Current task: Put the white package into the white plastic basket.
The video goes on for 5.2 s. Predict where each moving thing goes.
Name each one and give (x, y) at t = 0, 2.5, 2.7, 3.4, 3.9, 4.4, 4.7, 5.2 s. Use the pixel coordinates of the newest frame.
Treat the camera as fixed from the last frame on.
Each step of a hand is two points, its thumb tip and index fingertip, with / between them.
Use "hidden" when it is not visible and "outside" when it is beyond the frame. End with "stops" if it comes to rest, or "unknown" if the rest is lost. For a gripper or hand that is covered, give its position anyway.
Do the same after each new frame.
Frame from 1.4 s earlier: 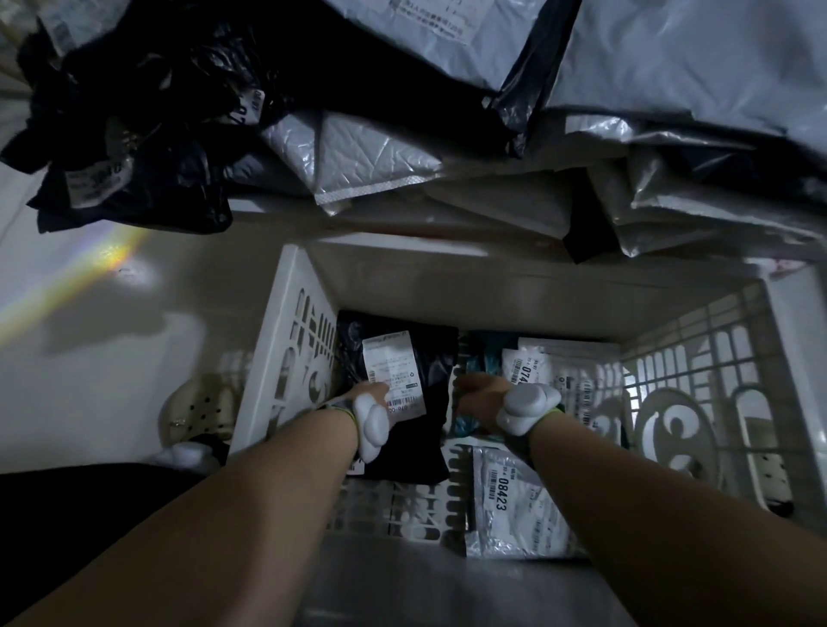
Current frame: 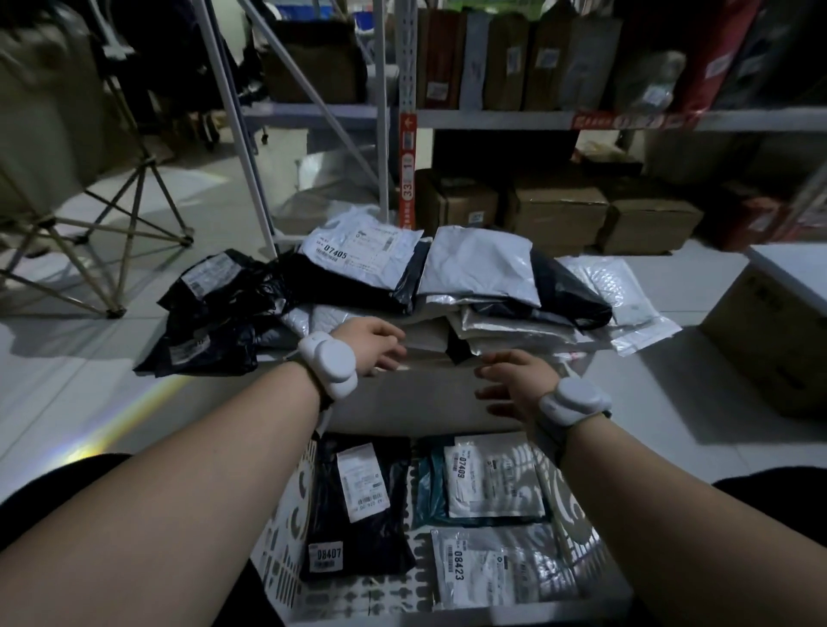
white package labeled 07405: (362, 251) (356, 254) (355, 249) (403, 313) (432, 364) (449, 388) (451, 387) (446, 428)
left hand: (389, 337)/(402, 340) (327, 256)/(326, 258) (342, 229)/(345, 247) (395, 281)/(390, 291) (413, 344)/(409, 341) (410, 381)/(405, 380) (400, 381)/(394, 384) (406, 427)/(402, 429)

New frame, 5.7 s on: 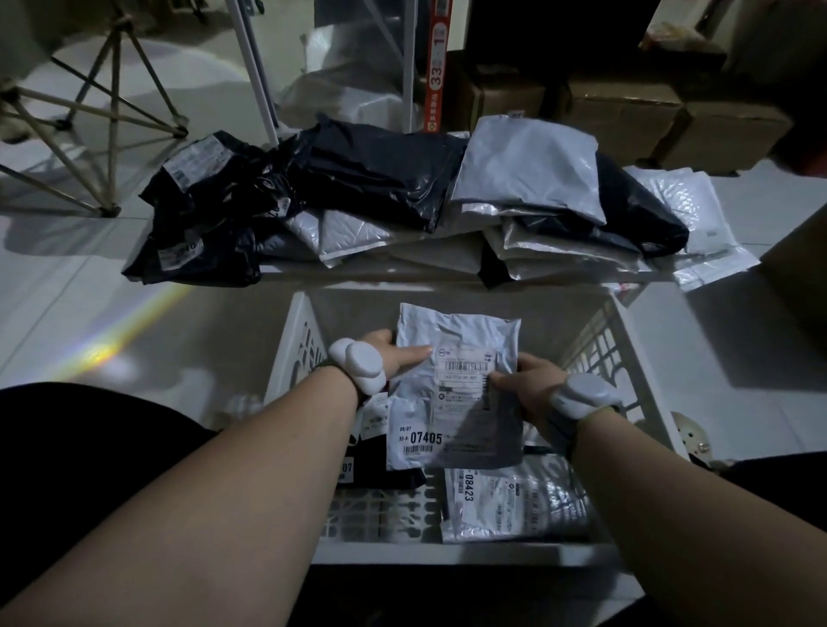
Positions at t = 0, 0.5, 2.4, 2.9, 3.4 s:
white package labeled 07405: (455, 389) (437, 423) hidden hidden (392, 479)
left hand: (431, 349)/(411, 343) (437, 384)/(422, 371) unknown
right hand: (486, 373)/(482, 363) (451, 382)/(453, 379) unknown

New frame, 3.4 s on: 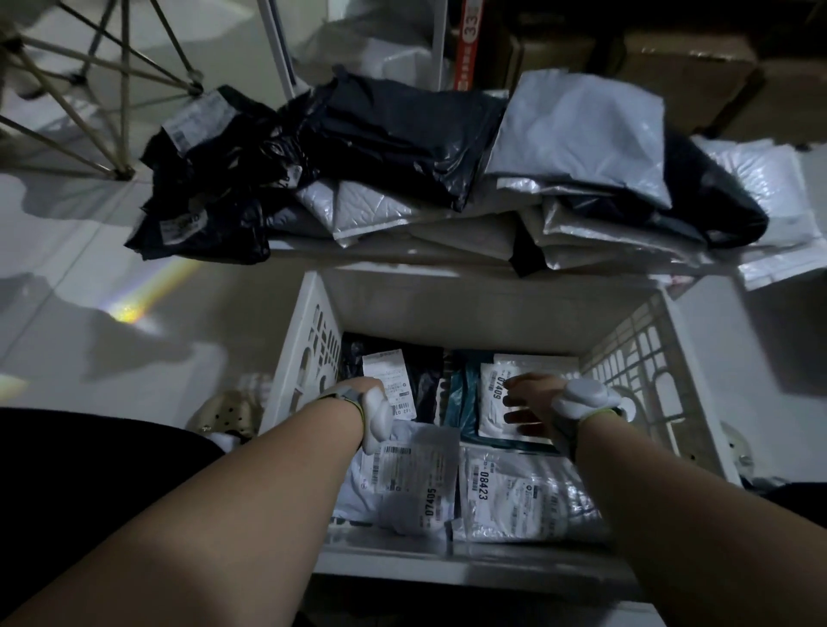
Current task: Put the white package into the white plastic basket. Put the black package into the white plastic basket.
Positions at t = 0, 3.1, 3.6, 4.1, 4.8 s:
black package labeled 07423: (200, 131) (200, 129) (198, 113) (248, 70) (470, 276)
left hand: (382, 400)/(372, 405) (179, 116)/(184, 123) (147, 83)/(148, 73) (207, 88)/(206, 47) (425, 255)/(439, 221)
right hand: (515, 388)/(500, 387) (207, 90)/(219, 81) (227, 78)/(252, 72) (269, 22)/(294, 65) (509, 215)/(486, 233)

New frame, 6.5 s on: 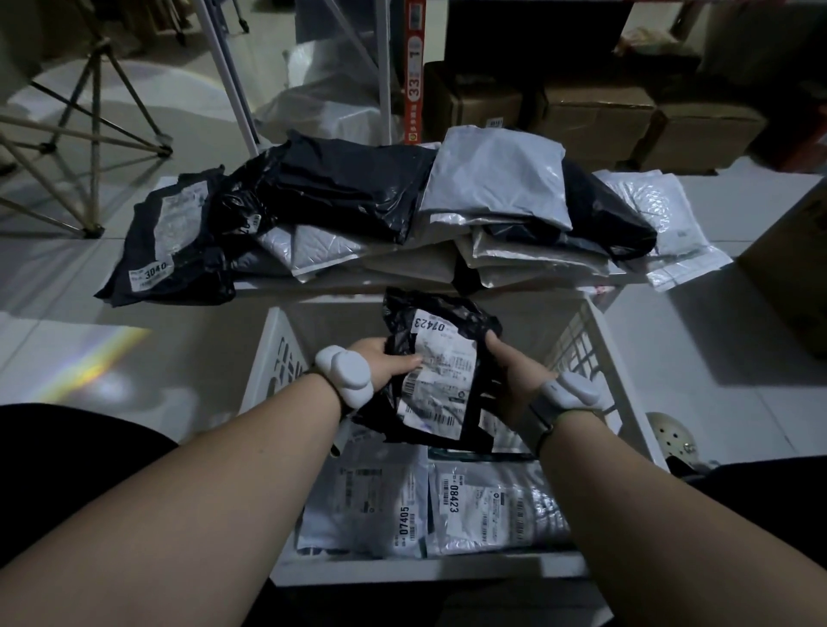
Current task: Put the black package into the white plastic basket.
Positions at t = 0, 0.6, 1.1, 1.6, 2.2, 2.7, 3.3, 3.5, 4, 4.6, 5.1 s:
black package labeled 07423: (433, 372) (435, 387) (453, 385) (432, 373) (427, 414) (461, 407) (484, 388) (486, 387) (481, 391) (481, 388) (492, 397)
left hand: (422, 358)/(416, 355) (416, 356)/(413, 362) (410, 352)/(390, 381) (416, 373)/(421, 374) (387, 393)/(389, 410) (410, 395)/(422, 391) (447, 376)/(445, 356) (449, 378)/(457, 374) (469, 391)/(472, 379) (441, 366)/(449, 364) (444, 309)/(450, 316)
right hand: (474, 332)/(461, 349) (470, 369)/(466, 371) (489, 376)/(498, 382) (456, 373)/(444, 384) (496, 408)/(499, 396) (527, 409)/(513, 402) (527, 382)/(544, 371) (518, 372)/(519, 353) (500, 386)/(509, 383) (508, 361)/(515, 370) (509, 312)/(512, 323)

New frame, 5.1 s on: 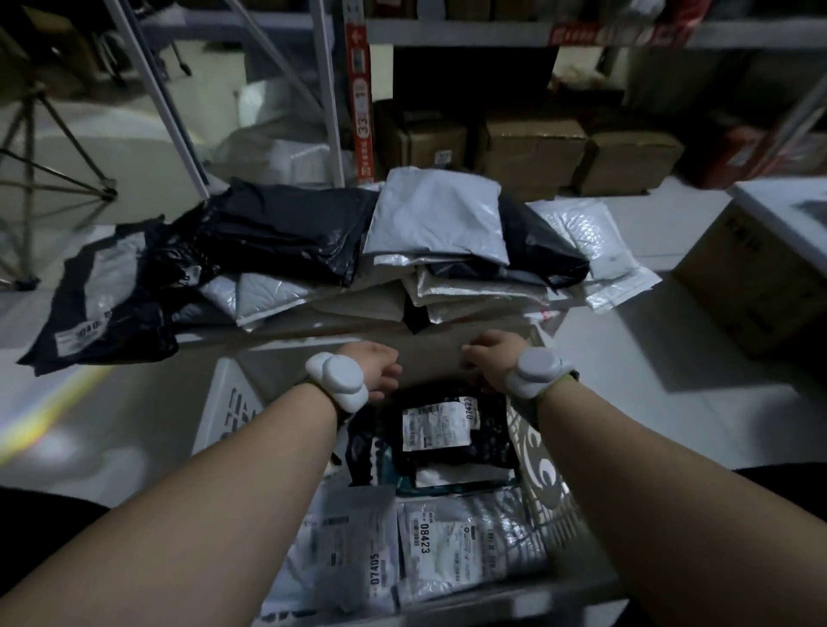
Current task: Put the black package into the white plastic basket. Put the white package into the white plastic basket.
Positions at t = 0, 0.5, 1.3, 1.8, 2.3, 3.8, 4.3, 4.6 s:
white package labeled 08411: (438, 216) (438, 216) (445, 210) (442, 212) (440, 184) (415, 411) (382, 406) (389, 403)
left hand: (394, 348)/(400, 354) (458, 253)/(467, 258) (437, 229)/(405, 212) (430, 226)/(395, 223) (447, 200)/(435, 174) (410, 438)/(404, 388) (394, 424)/(375, 388) (368, 399)/(349, 393)
right hand: (459, 345)/(462, 356) (534, 259)/(529, 262) (512, 229)/(501, 227) (484, 236)/(482, 235) (499, 193)/(484, 233) (421, 395)/(434, 393) (432, 362)/(408, 393) (431, 370)/(433, 387)

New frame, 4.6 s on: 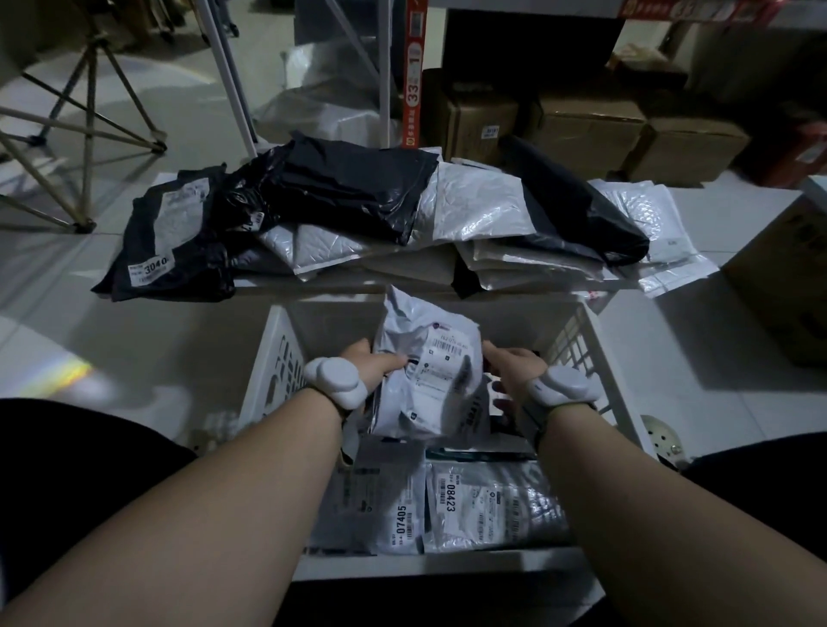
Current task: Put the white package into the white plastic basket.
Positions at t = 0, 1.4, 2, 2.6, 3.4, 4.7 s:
white package labeled 08411: (429, 366) (458, 372) (434, 376) (438, 380) (424, 416) (398, 405)
left hand: (415, 356)/(394, 351) (406, 356)/(397, 389) (422, 374)/(432, 369) (407, 370)/(410, 365) (378, 421)/(384, 380) (359, 423)/(375, 382)
right hand: (477, 335)/(475, 354) (496, 368)/(487, 375) (520, 365)/(512, 389) (475, 395)/(469, 385) (477, 415)/(471, 403) (436, 428)/(422, 397)

